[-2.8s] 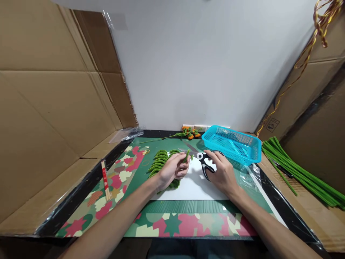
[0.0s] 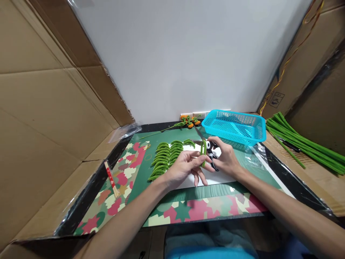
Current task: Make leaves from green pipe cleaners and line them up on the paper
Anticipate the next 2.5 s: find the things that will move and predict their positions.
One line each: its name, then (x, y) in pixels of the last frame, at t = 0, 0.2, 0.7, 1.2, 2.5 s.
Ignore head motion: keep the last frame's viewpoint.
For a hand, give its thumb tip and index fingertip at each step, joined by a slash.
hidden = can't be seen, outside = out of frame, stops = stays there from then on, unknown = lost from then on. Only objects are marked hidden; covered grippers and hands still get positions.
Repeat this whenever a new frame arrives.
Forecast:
left hand: (207, 157)/(210, 163) (209, 160)/(207, 165) (208, 158)/(208, 166) (205, 155)/(204, 166) (201, 147)/(198, 157)

